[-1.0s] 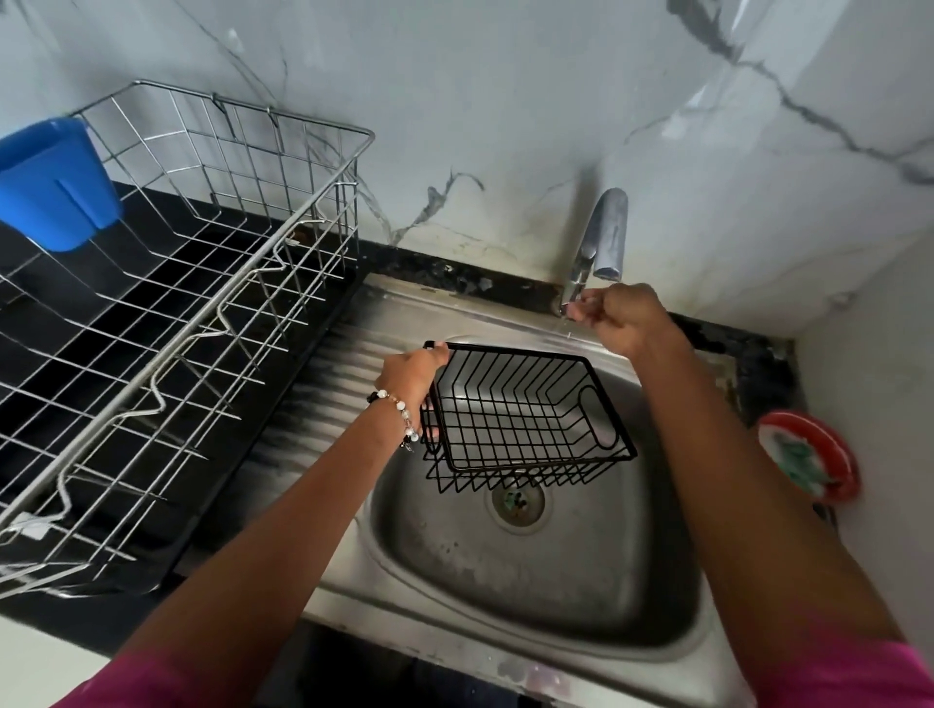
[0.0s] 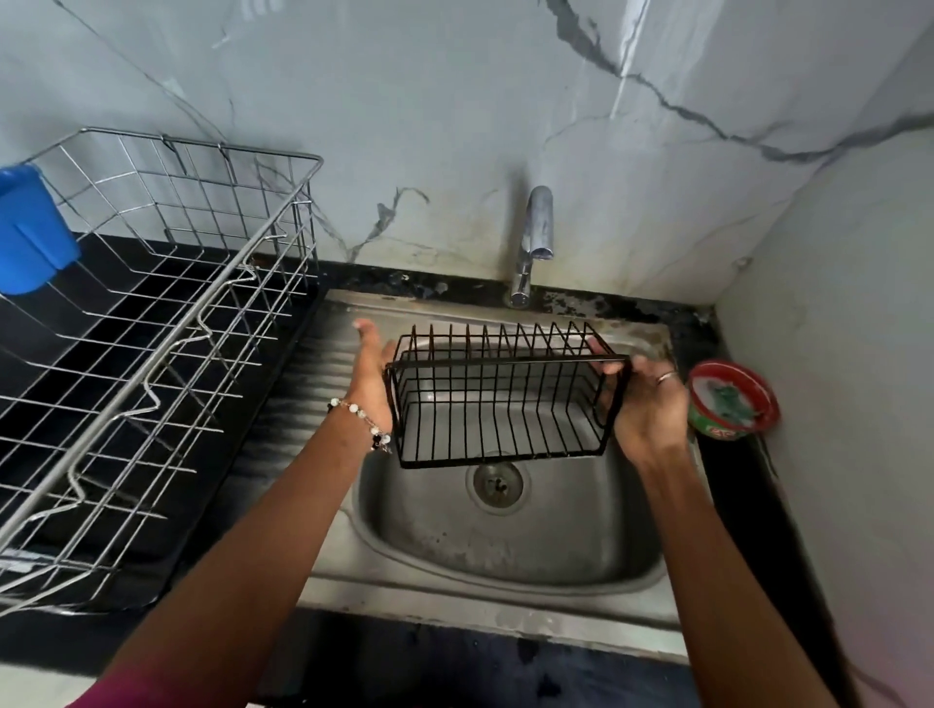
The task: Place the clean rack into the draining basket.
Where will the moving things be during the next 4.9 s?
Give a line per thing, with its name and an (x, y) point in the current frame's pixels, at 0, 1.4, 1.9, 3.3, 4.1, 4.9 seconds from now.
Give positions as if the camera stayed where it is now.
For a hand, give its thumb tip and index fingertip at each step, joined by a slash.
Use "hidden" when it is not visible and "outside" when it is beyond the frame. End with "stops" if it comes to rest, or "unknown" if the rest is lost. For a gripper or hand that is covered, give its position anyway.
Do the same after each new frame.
black wire rack: (502, 394) (520, 375) (509, 395) (388, 288) (55, 316) (134, 364)
left hand: (374, 318)/(412, 351) (450, 345)/(424, 301) (439, 372)/(423, 342) (256, 251)/(225, 241) outside (6, 366)/(19, 380)
right hand: (626, 361)/(620, 356) (622, 380)/(613, 374) (600, 400)/(584, 405) (525, 244)/(503, 248) (127, 210)/(120, 206) (152, 276)/(195, 270)

